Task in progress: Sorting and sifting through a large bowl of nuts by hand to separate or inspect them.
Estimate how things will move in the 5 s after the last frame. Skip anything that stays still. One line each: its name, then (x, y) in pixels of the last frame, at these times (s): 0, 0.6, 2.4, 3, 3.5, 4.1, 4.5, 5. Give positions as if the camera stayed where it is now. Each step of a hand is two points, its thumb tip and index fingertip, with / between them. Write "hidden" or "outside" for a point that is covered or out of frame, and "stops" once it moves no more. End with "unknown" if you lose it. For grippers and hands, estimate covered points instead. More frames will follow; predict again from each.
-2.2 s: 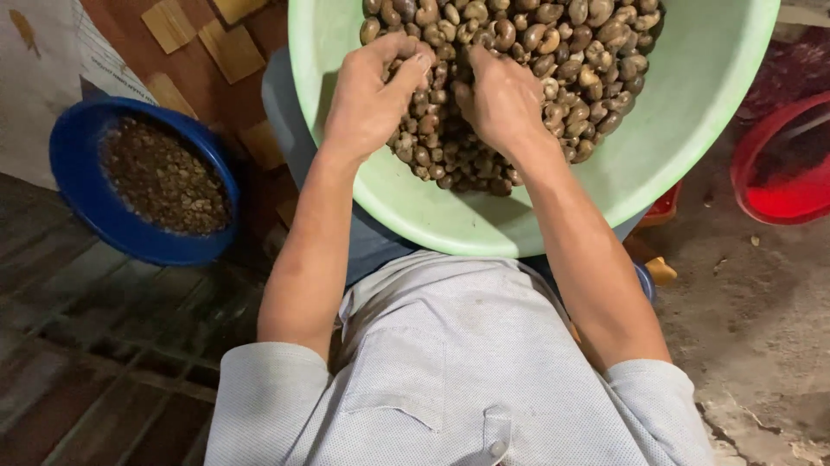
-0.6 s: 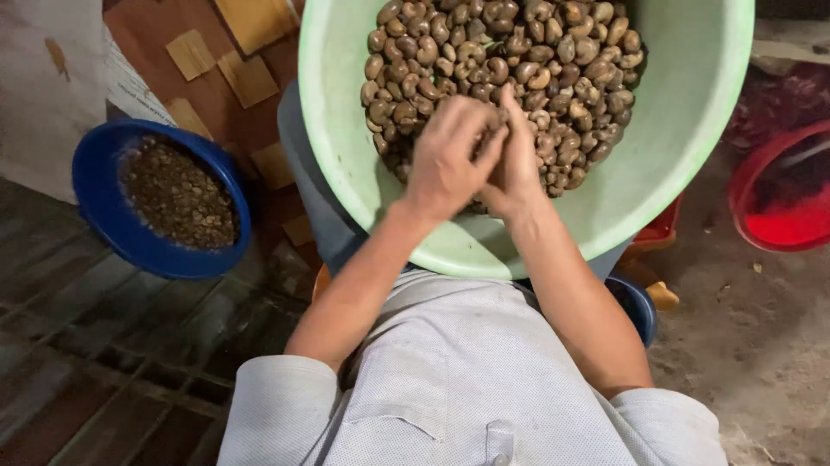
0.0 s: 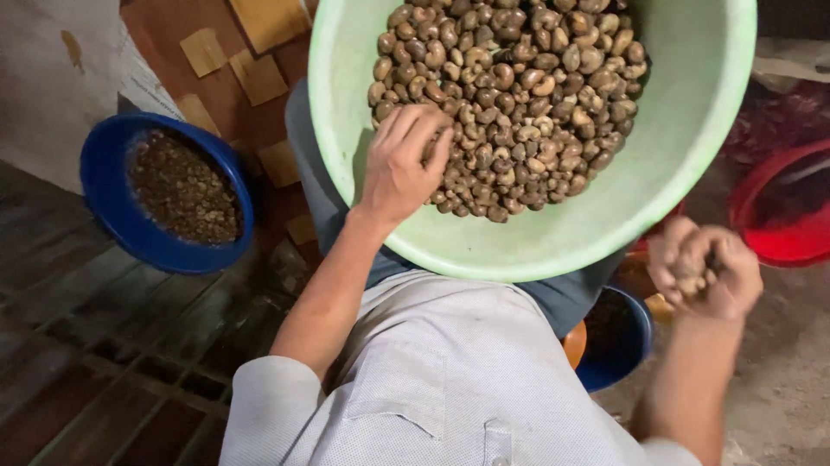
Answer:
left hand: (447, 133)/(448, 120) (438, 149)/(439, 134) (496, 94)/(498, 86) (466, 50)/(468, 67) (443, 83)/(456, 51) (453, 62)/(456, 27) (461, 58)/(461, 29) (487, 40)/(488, 17)
right hand: (718, 243)/(685, 261) (606, 321)/(616, 317) (572, 445)/(565, 447) (574, 251)/(561, 244) (496, 77)/(497, 52) (508, 101)/(503, 82) (515, 59)/(531, 45) (589, 86)/(556, 73)

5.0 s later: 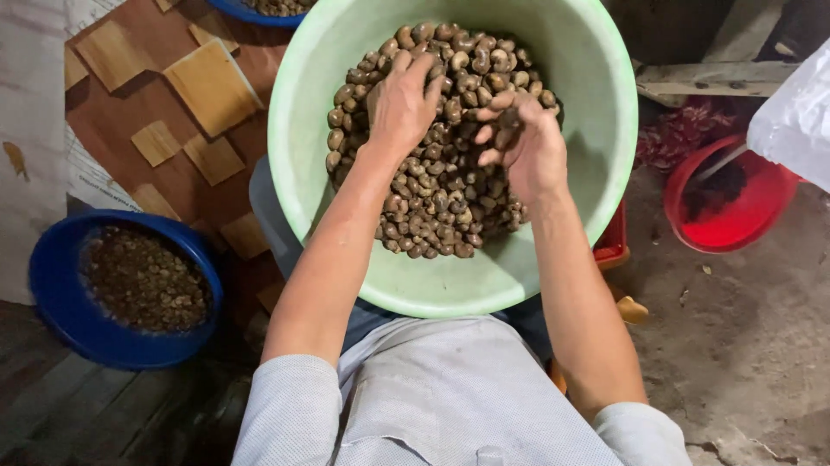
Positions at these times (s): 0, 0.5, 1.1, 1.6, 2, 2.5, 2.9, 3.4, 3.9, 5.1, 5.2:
handful of brown cashew nuts: (508, 128) hidden hidden (511, 163) (560, 174) (568, 182) (574, 188) (582, 195) hidden (547, 213) (562, 228)
left hand: (436, 81)/(434, 62) (417, 58)/(427, 64) (453, 74)/(450, 51) (436, 83)/(435, 71) (465, 81)/(460, 71) (466, 102)/(463, 102) (464, 104)/(470, 116) (462, 103)/(462, 87) (444, 107)/(450, 110) (557, 223)/(542, 221) (543, 179)/(545, 181)
right hand: (527, 105)/(499, 99) (475, 90)/(476, 83) (510, 73)/(532, 53) (511, 143)/(495, 129) (575, 128)/(563, 149) (494, 119)/(509, 113) (515, 153)/(513, 149) (606, 148)/(580, 173) (506, 140)/(509, 134) (561, 170)/(545, 185) (592, 199)/(568, 209)

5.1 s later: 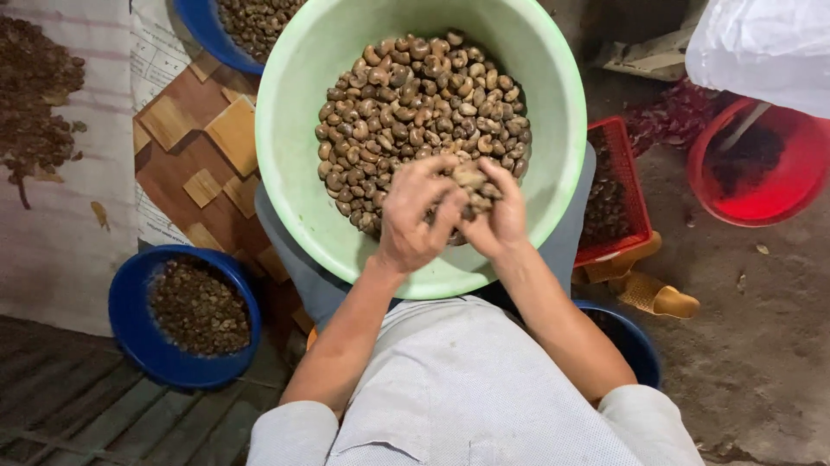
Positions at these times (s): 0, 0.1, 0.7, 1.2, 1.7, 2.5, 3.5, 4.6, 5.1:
handful of brown cashew nuts: (472, 189) (505, 205) hidden hidden hidden hidden hidden hidden hidden
left hand: (466, 194)/(461, 196) (449, 155)/(458, 158) (460, 152)/(469, 135) (440, 108)/(447, 111) (422, 138)/(419, 110) (451, 128)/(441, 116) (435, 150)/(425, 146) (429, 145)/(425, 144) (382, 123)/(395, 136)
right hand: (487, 148)/(475, 165) (527, 172)/(507, 186) (577, 324)/(581, 326) (594, 225)/(601, 207) (494, 116)/(496, 83) (484, 116)/(495, 100) (495, 86)/(491, 115) (473, 136)/(482, 121) (450, 152)/(452, 146)

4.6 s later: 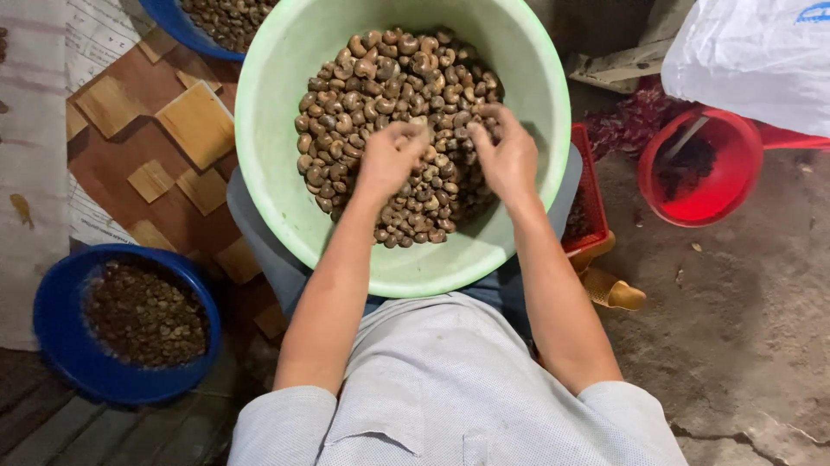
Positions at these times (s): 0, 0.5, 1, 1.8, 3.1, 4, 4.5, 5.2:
handful of brown cashew nuts: hidden hidden (475, 145) (405, 198) hidden hidden hidden hidden
left hand: (429, 136)/(423, 135) (381, 111)/(393, 125) (407, 131)/(406, 117) (369, 156)/(384, 150) (371, 189)/(371, 174) (370, 162)/(369, 165) (356, 164)/(348, 158) (366, 151)/(363, 155)
right hand: (472, 128)/(480, 114) (447, 144)/(448, 138) (490, 104)/(469, 118) (428, 156)/(397, 171) (553, 324)/(562, 323) (421, 194)/(408, 181) (419, 190)/(420, 175) (408, 172)/(402, 169)

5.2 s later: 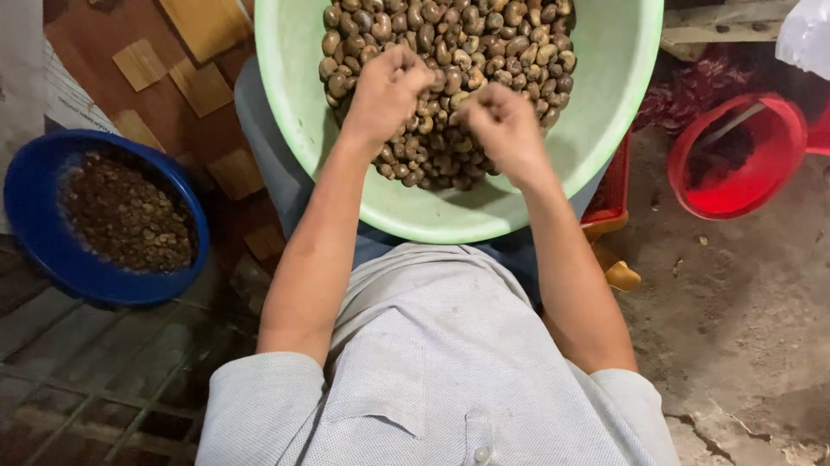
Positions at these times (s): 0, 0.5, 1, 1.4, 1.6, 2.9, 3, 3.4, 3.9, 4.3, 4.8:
handful of brown cashew nuts: hidden hidden hidden hidden (550, 141) (552, 111) (538, 119) (546, 123) (557, 128) (559, 122) (561, 115)
left hand: (427, 77)/(423, 81) (438, 85)/(425, 101) (425, 103)/(414, 85) (437, 83)/(426, 105) (434, 113)/(418, 121) (425, 85)/(440, 97) (411, 74)/(434, 91) (438, 103)/(448, 101) (472, 110)/(463, 102) (446, 101)/(439, 96) (447, 73)/(443, 48)
right hand: (468, 113)/(462, 108) (455, 132)/(458, 114) (459, 136)/(454, 112) (482, 124)/(481, 118) (556, 108)/(550, 94) (571, 67)/(558, 89) (532, 74)/(528, 105) (485, 120)/(510, 111) (572, 72)/(560, 105) (488, 110)/(501, 103) (474, 121)/(493, 121)

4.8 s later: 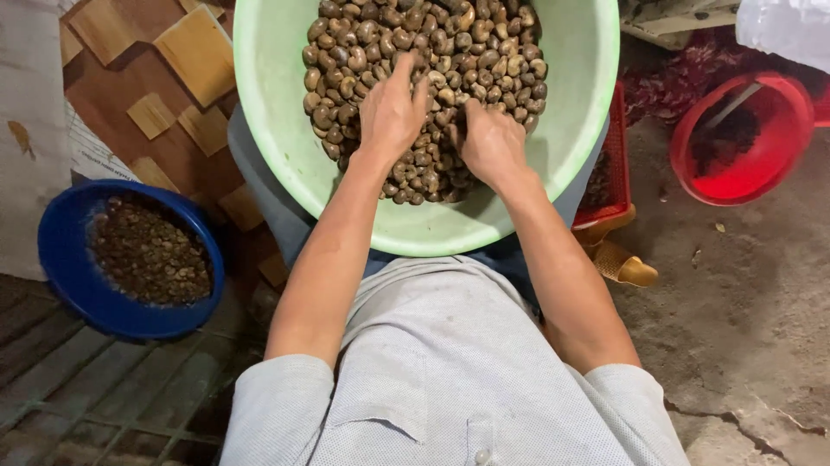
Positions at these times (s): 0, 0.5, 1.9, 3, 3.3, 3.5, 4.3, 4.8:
handful of brown cashew nuts: (533, 111) (534, 102) (459, 161) hidden hidden hidden hidden hidden
left hand: (422, 83)/(416, 59) (435, 68)/(427, 54) (472, 144)/(482, 133) (518, 109)/(549, 58) (506, 92)/(516, 74) (474, 106)/(482, 100) (463, 127)/(466, 115) (507, 101)/(507, 75)
right hand: (457, 125)/(476, 123) (550, 66)/(533, 56) (479, 105)/(474, 141) (573, 301)/(595, 299) (598, 239)/(616, 225) (625, 199)/(635, 180) (511, 89)/(517, 65) (577, 60)/(556, 87)

